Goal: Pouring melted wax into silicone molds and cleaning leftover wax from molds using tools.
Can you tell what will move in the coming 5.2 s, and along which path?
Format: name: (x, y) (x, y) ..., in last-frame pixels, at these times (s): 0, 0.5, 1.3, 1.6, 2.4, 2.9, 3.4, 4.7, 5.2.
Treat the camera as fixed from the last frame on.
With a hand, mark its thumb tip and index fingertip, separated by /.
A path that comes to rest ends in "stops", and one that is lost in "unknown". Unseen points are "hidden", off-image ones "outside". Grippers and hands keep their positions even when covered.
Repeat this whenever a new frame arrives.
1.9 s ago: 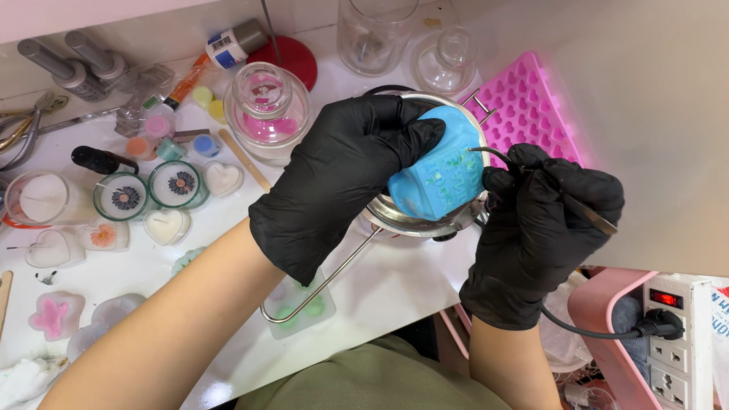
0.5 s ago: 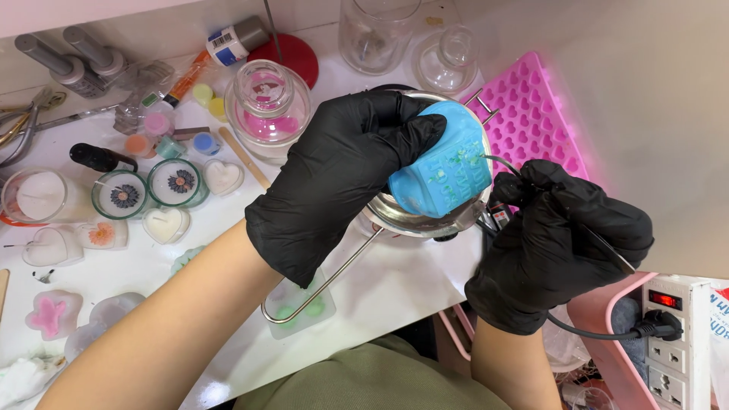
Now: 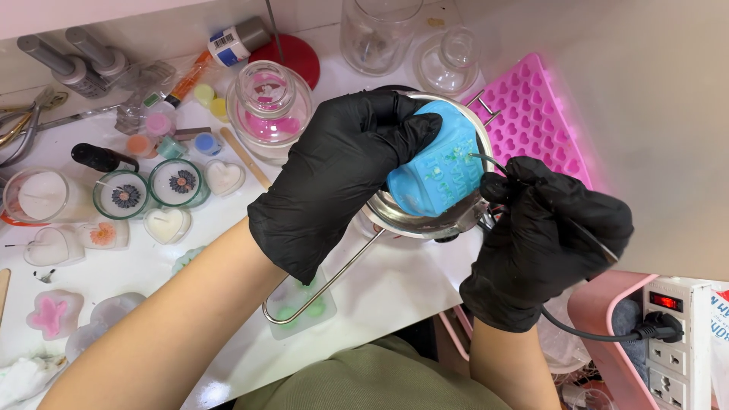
blue silicone mold: (439, 161) (440, 153) (443, 156) (447, 164) (437, 157) (436, 163) (428, 148) (443, 181) (440, 178)
curved metal tweezers: (550, 203) (556, 194) (562, 189) (555, 165) (540, 151) (540, 159) (538, 155) (548, 167) (539, 169)
left hand: (431, 125)/(439, 118) (430, 124)/(435, 112) (429, 127)/(432, 113) (432, 127)/(443, 125) (427, 120)/(436, 121) (428, 130)/(437, 128) (420, 114)/(429, 110) (421, 201)/(452, 153) (421, 200)/(455, 145)
right hand: (536, 176)/(559, 188) (560, 176)/(565, 187) (562, 169)/(569, 184) (567, 159)/(569, 157) (546, 147)/(559, 144) (540, 153)/(552, 150) (541, 151)/(552, 151) (524, 151)/(545, 159) (515, 151)/(535, 160)

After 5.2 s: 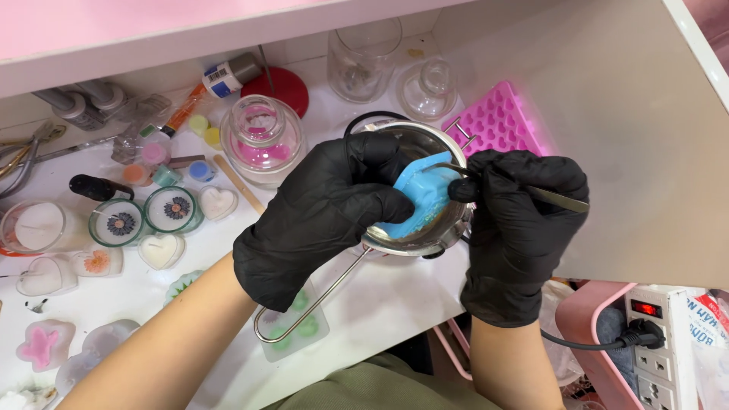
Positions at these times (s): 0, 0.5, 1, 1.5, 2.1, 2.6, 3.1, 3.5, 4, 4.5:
blue silicone mold: (420, 195) (415, 170) (420, 170) (423, 173) (422, 150) (388, 102) (390, 128) (399, 139) (405, 144) (406, 152)
curved metal tweezers: (511, 184) (522, 186) (516, 215) hidden hidden hidden hidden hidden hidden hidden
thin gold spatula: hidden hidden hidden hidden (391, 196) (448, 202) (496, 207) (555, 231) (504, 251) (522, 243)
left hand: (404, 215)/(433, 165) (393, 165)/(384, 157) (404, 179)/(415, 140) (420, 182)/(429, 146) (424, 148)/(421, 130) (367, 73)/(378, 82) (368, 99)/(382, 102) (391, 121)/(399, 112) (406, 126)/(406, 118) (408, 135)/(409, 126)
right hand: (490, 168)/(508, 176) (520, 178)/(531, 170) (504, 209)/(509, 199) (599, 253)/(614, 240) (501, 245)/(492, 216) (316, 220)/(304, 172) (496, 214)/(496, 194) (578, 256)/(584, 258) (517, 270)/(523, 264) (538, 272)/(538, 263)

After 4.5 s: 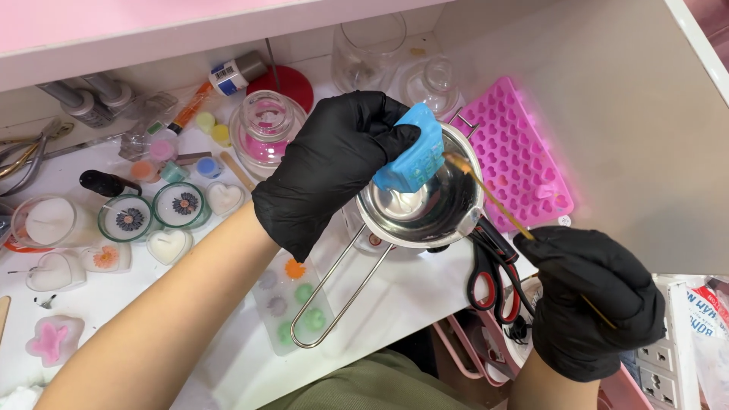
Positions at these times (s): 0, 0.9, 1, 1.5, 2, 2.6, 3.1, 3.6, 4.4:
thin gold spatula: (529, 237) (526, 241) (523, 249) (525, 250) (517, 249) (527, 253) (516, 250) (520, 251) (552, 261)
left hand: (415, 132)/(414, 123) (417, 132)/(420, 126) (416, 128)/(418, 121) (413, 124)/(418, 115) (416, 122)/(415, 114) (412, 118)/(415, 116) (407, 112)/(412, 107) (407, 114)/(411, 107) (392, 112)/(407, 101)
right hand: (545, 265)/(544, 257) (544, 263)/(546, 266) (541, 266)/(541, 271) (553, 282)/(539, 269) (546, 276)/(536, 264) (554, 265)/(547, 261) (543, 268)/(533, 254) (540, 261)/(535, 250) (554, 271)/(550, 265)

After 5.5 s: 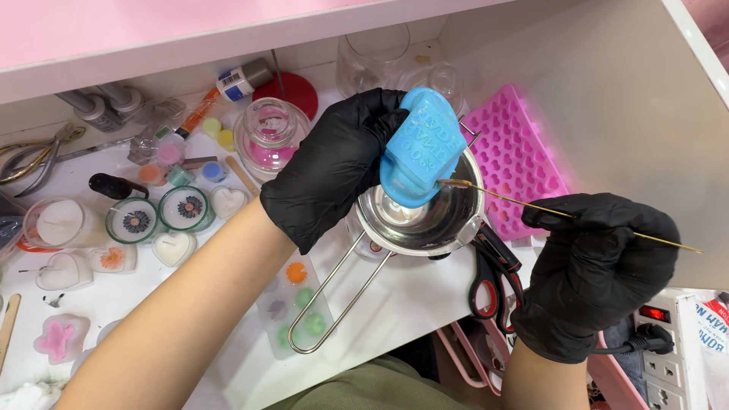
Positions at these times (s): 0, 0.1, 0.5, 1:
blue silicone mold: (423, 146) (421, 147) (411, 149) (357, 169)
thin gold spatula: (569, 215) (563, 214) (547, 223) (472, 235)
left hand: (403, 118)/(420, 106) (403, 126)/(421, 106) (396, 134)/(404, 117) (298, 143)/(338, 134)
right hand: (604, 230)/(598, 224) (598, 227)/(590, 222) (560, 227)/(557, 220) (470, 276)/(477, 233)

